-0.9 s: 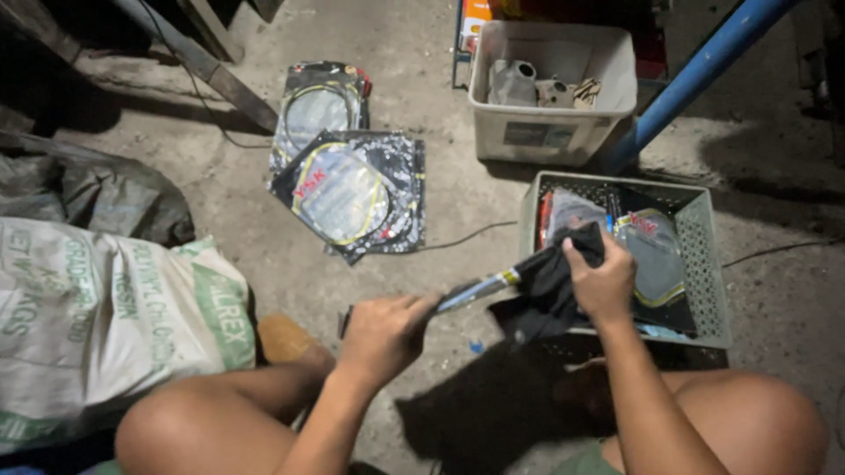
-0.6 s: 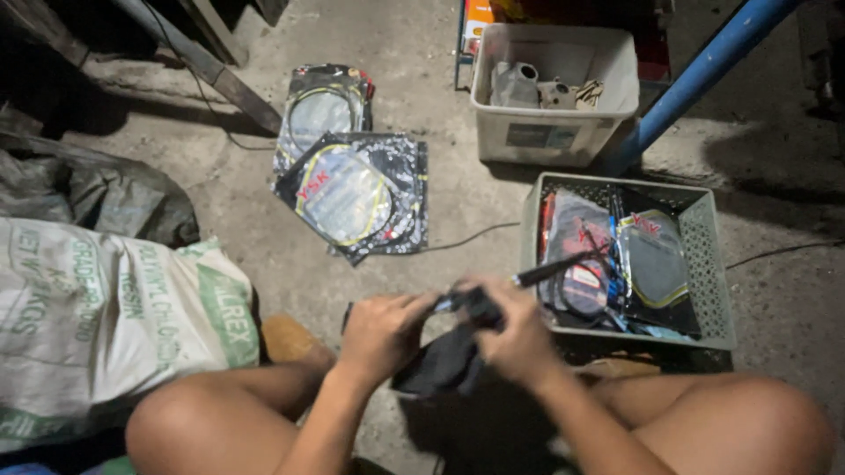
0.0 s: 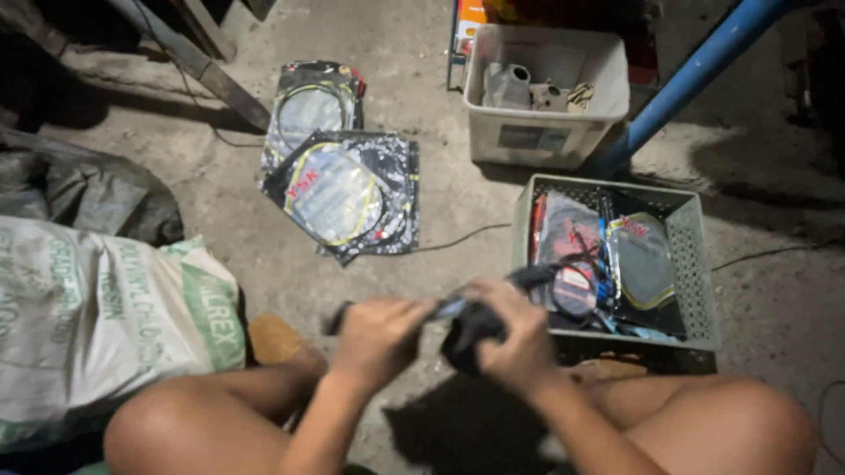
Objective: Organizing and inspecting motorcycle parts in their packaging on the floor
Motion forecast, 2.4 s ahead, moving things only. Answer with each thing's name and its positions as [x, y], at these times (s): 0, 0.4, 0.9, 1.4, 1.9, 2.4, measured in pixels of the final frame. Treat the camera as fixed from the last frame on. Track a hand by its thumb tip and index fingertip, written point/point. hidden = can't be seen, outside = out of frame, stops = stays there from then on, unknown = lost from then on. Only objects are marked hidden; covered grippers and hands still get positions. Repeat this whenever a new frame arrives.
black plastic parts packet: [449, 307] [449, 283] [447, 329] [442, 340] [458, 310] [469, 309]
black cloth rag: [471, 335] [528, 318] [524, 350] [487, 338] [471, 302] [449, 325]
left hand: [412, 319]/[429, 306] [384, 327]/[398, 296] [433, 345]/[436, 322] [446, 320]/[451, 317] [442, 283]/[455, 298] [450, 341]/[460, 319]
right hand: [488, 327]/[473, 293] [520, 281]/[529, 262] [501, 297]/[501, 292] [474, 305]/[479, 278] [461, 309]/[497, 261] [462, 334]/[450, 297]

